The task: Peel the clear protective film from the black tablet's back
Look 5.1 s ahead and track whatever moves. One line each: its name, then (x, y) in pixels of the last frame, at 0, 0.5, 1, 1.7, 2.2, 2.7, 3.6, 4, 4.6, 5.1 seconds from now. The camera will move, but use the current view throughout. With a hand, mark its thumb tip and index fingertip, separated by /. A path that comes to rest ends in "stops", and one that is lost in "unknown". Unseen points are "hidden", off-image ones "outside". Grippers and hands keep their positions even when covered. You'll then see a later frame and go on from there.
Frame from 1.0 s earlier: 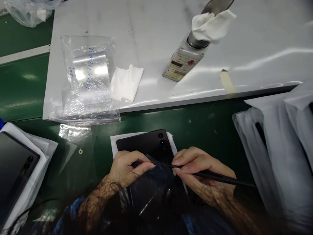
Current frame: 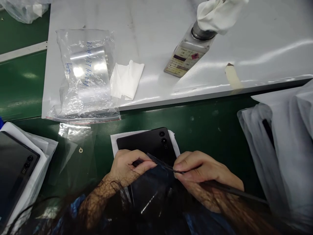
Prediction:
black tweezers: (218, 185) (201, 138) (201, 139) (209, 152) (182, 150) (192, 146) (206, 167) (204, 165) (217, 170) (202, 144)
right hand: (174, 172)/(179, 183) (176, 131)/(186, 137) (173, 133)/(182, 138) (180, 146)/(189, 151) (171, 139)/(159, 135) (180, 137)/(169, 129) (177, 165)/(187, 170) (176, 164)/(188, 169) (184, 161)/(197, 168) (178, 139)/(189, 145)

